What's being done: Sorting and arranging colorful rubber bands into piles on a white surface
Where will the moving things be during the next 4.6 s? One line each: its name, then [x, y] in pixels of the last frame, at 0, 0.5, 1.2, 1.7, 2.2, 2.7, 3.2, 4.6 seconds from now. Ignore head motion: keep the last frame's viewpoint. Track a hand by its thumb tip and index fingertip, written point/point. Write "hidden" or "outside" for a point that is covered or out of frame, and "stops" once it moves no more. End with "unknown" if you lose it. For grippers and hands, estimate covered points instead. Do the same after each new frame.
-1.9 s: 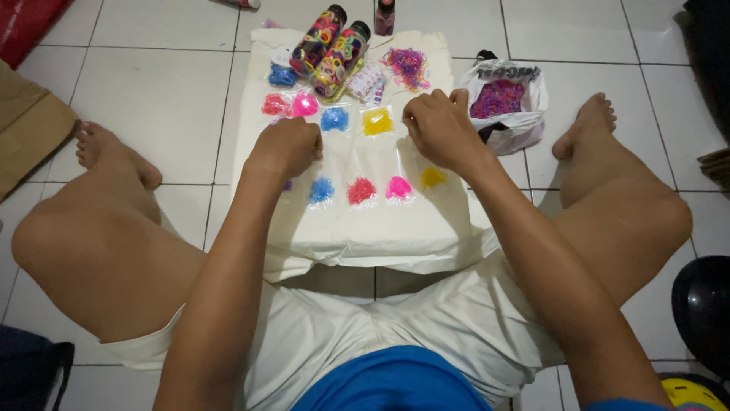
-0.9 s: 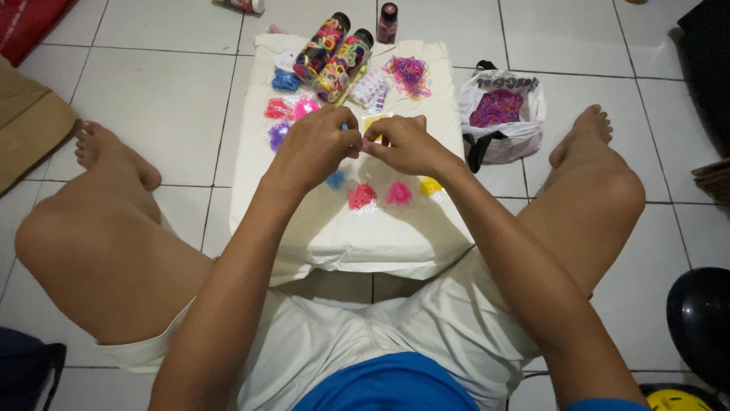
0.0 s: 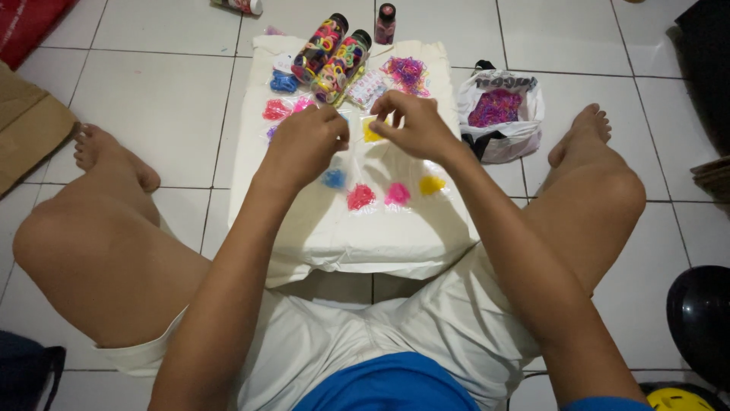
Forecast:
left hand: [343, 146]/[339, 142] [320, 144]/[311, 136] [328, 160]/[324, 134] [328, 164]/[324, 138] [328, 165]/[326, 140] [329, 167]/[326, 141] stops
right hand: [375, 128]/[374, 116] [434, 100]/[438, 88] [428, 96]/[429, 92] [430, 121]/[432, 118] [438, 119]/[432, 115] [432, 125]/[431, 121] [432, 134]/[431, 122] [438, 104]/[429, 87]

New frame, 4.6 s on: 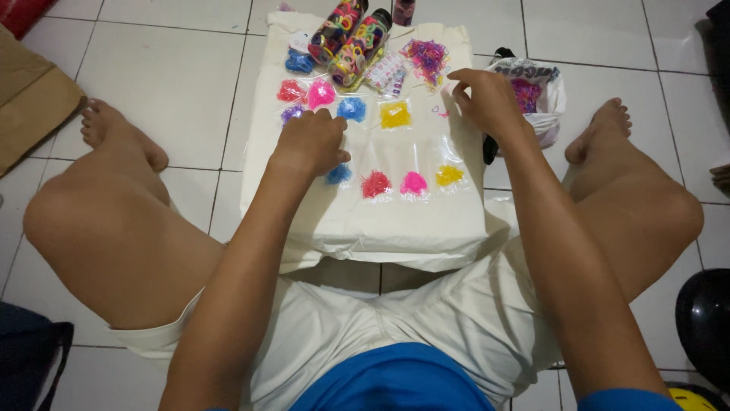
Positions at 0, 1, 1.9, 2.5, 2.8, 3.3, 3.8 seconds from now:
pink rubber band: [443, 114] [444, 114] [444, 101] [444, 92] [443, 96] [441, 101] [439, 108]
left hand: [346, 157]/[338, 132] [347, 159]/[336, 133] [343, 156]/[339, 131] [350, 152]/[345, 129] [354, 149]/[352, 128] [348, 133]/[347, 114] [394, 149]/[396, 140]
right hand: [459, 92]/[450, 74] [458, 108]/[450, 113] [447, 119]/[444, 114] [451, 82]/[452, 84] [444, 85]/[445, 86] [454, 90]/[451, 94] [439, 106]/[440, 112]

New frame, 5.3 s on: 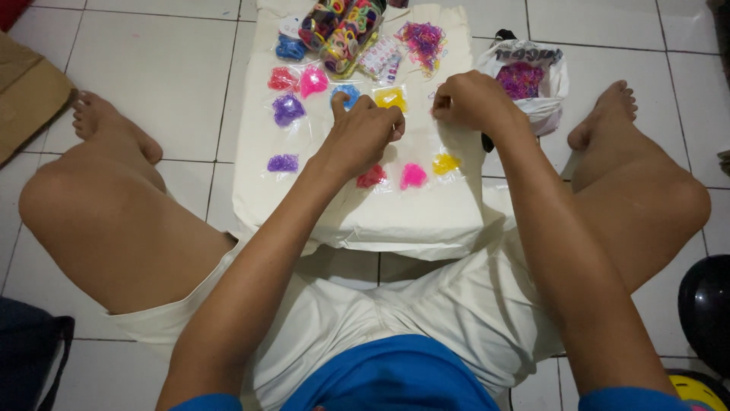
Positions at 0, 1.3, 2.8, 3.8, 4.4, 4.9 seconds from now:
small clear bag of red rubber bands: [372, 176] [372, 176] [372, 176] [374, 167] [369, 156] [361, 171]
pink rubber band: [435, 112] [417, 126] hidden hidden hidden hidden
left hand: [368, 136]/[391, 140] [391, 126]/[402, 131] [378, 132]/[386, 136] [350, 129]/[360, 132] [372, 118]/[377, 122] [358, 127]/[355, 125]
right hand: [440, 113]/[438, 113] [421, 132]/[418, 134] [447, 92]/[447, 92] [433, 88]/[429, 91] [397, 118]/[397, 119] [479, 82]/[456, 81]

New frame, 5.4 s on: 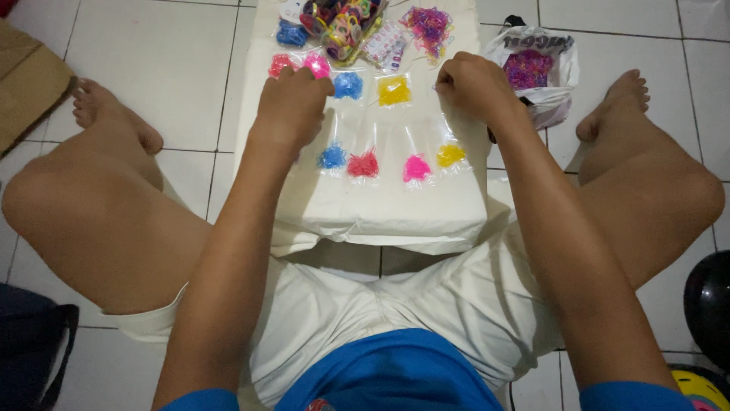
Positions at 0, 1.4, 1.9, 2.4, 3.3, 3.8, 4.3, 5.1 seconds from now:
small clear bag of purple rubber bands: hidden [347, 130] [358, 128] [363, 131] [296, 149] [297, 152] [297, 152] [298, 143]
purple rubber band: [437, 86] [373, 102] [384, 96] [384, 96] hidden hidden hidden hidden
left hand: [317, 108]/[330, 89] [355, 102]/[359, 102] [369, 99]/[373, 96] [374, 101]/[377, 95] [301, 103]/[299, 105] [289, 104]/[300, 94] [301, 119]/[307, 111] [321, 123]/[321, 124]
right hand: [444, 84]/[443, 84] [377, 101]/[379, 104] [389, 92]/[388, 99] [388, 91]/[385, 99] [434, 65]/[438, 63] [446, 69]/[442, 72] [438, 83]/[429, 75] [434, 87]/[434, 88]

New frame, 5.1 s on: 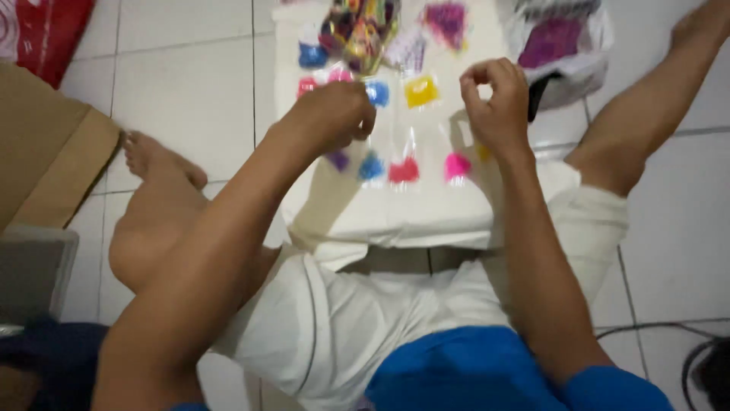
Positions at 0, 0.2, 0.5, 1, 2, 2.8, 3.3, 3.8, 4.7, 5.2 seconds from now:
small clear bag of purple rubber bands: [338, 159] [361, 158] [364, 161] [366, 167] [359, 176] stops
left hand: [357, 135]/[357, 136] [383, 139]/[379, 135] [386, 138]/[377, 136] [390, 141]/[383, 135] [354, 135]/[341, 129] [348, 155]/[335, 132] [350, 156]/[339, 135] stops
right hand: [466, 80]/[467, 82] [408, 115]/[407, 112] [401, 131]/[398, 128] [400, 138]/[396, 139] [453, 54]/[467, 67] [487, 70]/[479, 57] [481, 67]/[480, 65] [480, 61]/[471, 59] [490, 57]/[480, 49] [459, 52]/[465, 58]

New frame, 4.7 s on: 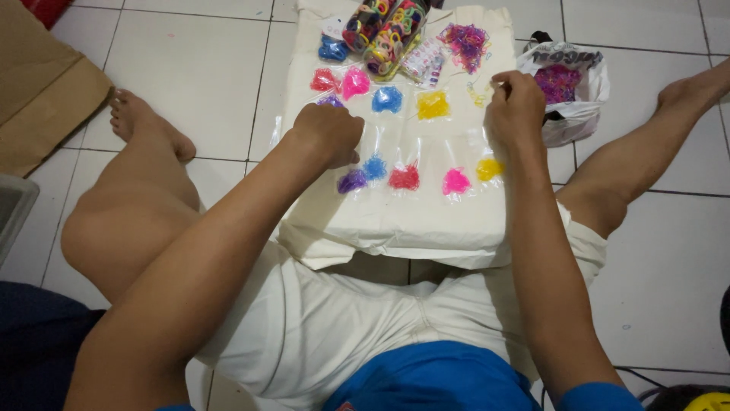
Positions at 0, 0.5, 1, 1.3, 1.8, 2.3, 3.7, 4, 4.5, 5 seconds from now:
small bunch of yellow rubber bands: [478, 98] [478, 98] [478, 98] [478, 98] [478, 98] [475, 98] [480, 101] [478, 106] [480, 109] [505, 109]
left hand: [355, 160]/[346, 136] [355, 160]/[347, 138] [354, 157]/[348, 142] [350, 155]/[343, 147] [354, 159]/[351, 138] [354, 158]/[352, 139] [357, 162]/[355, 140] [399, 131]/[404, 106] [465, 148]/[465, 131] [482, 128]/[480, 124]
right hand: [501, 88]/[493, 79] [475, 77]/[478, 85] [474, 86]/[472, 91] [481, 72]/[476, 81] [497, 86]/[492, 78] [476, 100]/[478, 86] [481, 111]/[476, 95] [475, 110]/[478, 100] [478, 110]/[481, 103] [505, 111]/[505, 104]

